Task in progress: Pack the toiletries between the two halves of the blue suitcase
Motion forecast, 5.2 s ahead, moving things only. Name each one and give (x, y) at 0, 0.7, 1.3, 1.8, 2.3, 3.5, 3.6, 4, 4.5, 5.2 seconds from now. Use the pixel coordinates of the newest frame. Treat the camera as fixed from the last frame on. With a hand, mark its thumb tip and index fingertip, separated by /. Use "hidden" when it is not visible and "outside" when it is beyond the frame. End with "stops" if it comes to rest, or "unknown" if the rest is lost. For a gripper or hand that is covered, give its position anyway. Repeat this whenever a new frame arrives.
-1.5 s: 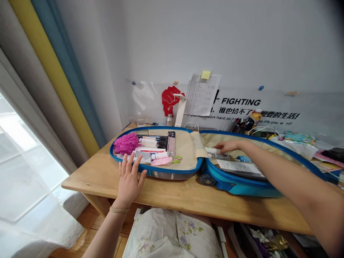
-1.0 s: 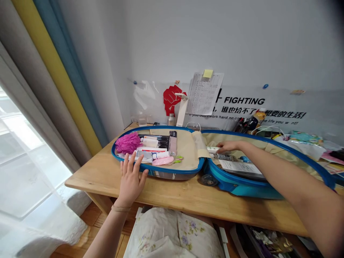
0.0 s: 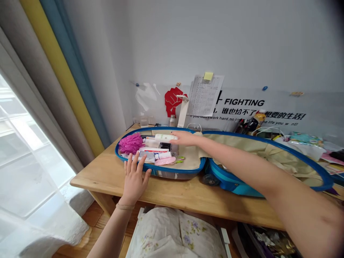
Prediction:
white cosmetic bottle: (166, 138) (153, 144) stops
long white box: hidden hidden (240, 168) (242, 150) (160, 126) (150, 131) stops
black cylindrical bottle: hidden hidden hidden hidden hidden hidden hidden (244, 173) (177, 141) (152, 156)
left hand: (148, 168)/(146, 155) (148, 168)/(146, 155) (148, 168)/(145, 154) (147, 168)/(146, 154) (148, 168)/(146, 155) (148, 167)/(146, 155) (147, 167)/(146, 155) (147, 167)/(145, 154) (148, 168)/(138, 152) (149, 155)/(151, 148)
right hand: (171, 141)/(169, 138) (167, 135)/(165, 132) (252, 173)/(235, 165) (256, 156)/(241, 145) (168, 131)/(166, 122) (215, 146)/(213, 148) (229, 160)/(224, 158) (254, 180)/(244, 172) (187, 151)/(179, 138) (154, 156)/(148, 152)

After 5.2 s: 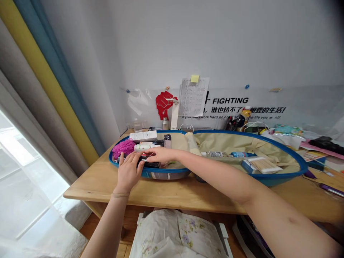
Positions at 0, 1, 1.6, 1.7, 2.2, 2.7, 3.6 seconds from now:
small clear bottle: (213, 154) (212, 152) (157, 148) (150, 152) (149, 155) (153, 156) (153, 156)
small blue tube: (239, 154) (239, 154) (239, 154) (239, 154) (239, 154) (239, 154) (183, 130)
right hand: (147, 159)/(141, 156) (216, 153)/(217, 152) (160, 149)/(156, 143) (154, 154)/(150, 147) (150, 154)/(148, 156) (217, 140)/(216, 140) (185, 133)/(183, 129)

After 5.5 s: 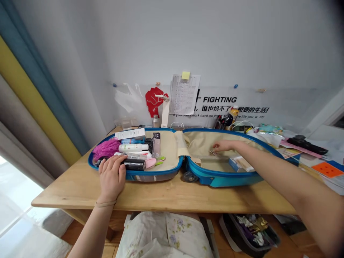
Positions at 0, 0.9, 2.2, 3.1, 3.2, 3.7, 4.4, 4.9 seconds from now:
small metal grooming tool: (213, 152) (210, 151) (155, 151) stops
right hand: (213, 152)/(213, 151) (208, 157)/(210, 157) (157, 147)/(152, 150) (155, 149)/(153, 150) (156, 149)/(152, 150) (156, 145)/(154, 145) (158, 149)/(154, 152) (159, 144)/(156, 145)

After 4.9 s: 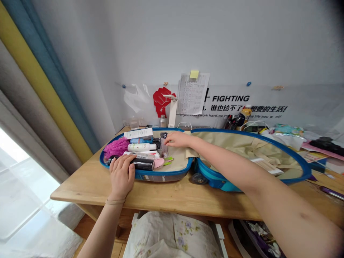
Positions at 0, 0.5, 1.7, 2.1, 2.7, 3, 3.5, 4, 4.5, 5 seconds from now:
pack of cotton swabs: (267, 166) (267, 166) (166, 145) (165, 147) (166, 148) (166, 148) (166, 148) hidden hidden hidden
small white and blue box: (252, 169) (252, 169) hidden hidden hidden hidden (210, 130) (164, 145) stops
right hand: (167, 144)/(164, 145) (237, 156)/(239, 153) (170, 152)/(162, 143) (168, 154)/(163, 145) unknown

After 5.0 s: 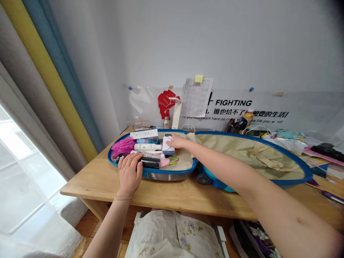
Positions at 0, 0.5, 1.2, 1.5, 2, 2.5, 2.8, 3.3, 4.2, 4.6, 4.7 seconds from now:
blue suitcase: (205, 161) (205, 161) (202, 162) (189, 160) (169, 159) stops
black cylindrical bottle: (143, 162) (107, 158) stops
small white and blue box: (168, 145) (170, 145) (170, 145) (170, 145) (170, 145) (170, 145) (136, 144) (167, 154) (216, 169) (213, 170) (216, 171)
left hand: (140, 161)/(144, 155) (153, 167)/(156, 156) (171, 169)/(170, 170) (151, 169)/(152, 170) (121, 168)/(122, 171) (120, 158)/(123, 158) (134, 143)/(125, 139) unknown
right hand: (166, 142)/(171, 135) (241, 148)/(236, 145) (271, 171)/(260, 172) (252, 171)/(242, 171) (222, 179)/(214, 177) (250, 172)/(236, 161) stops

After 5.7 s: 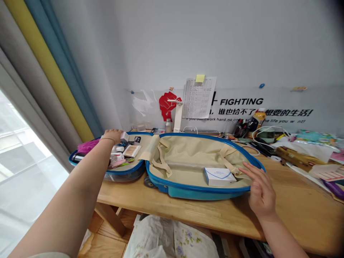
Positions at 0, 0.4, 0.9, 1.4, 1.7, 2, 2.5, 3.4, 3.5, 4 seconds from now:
long white box: (115, 137) (115, 136) (173, 125) (193, 165) (189, 167) (189, 172) stops
pack of cotton swabs: (132, 150) (132, 150) (132, 150) (132, 150) (132, 150) (132, 150) (132, 150) (133, 150) (132, 151) (181, 136)
left hand: (123, 140)/(123, 132) (122, 136)/(122, 132) (172, 126)/(175, 111) (198, 168)/(201, 151) (194, 174)/(199, 157) (194, 178)/(196, 164) (182, 181)/(187, 166) (141, 152)/(133, 144) (140, 153)/(132, 144) (181, 145)/(177, 128)

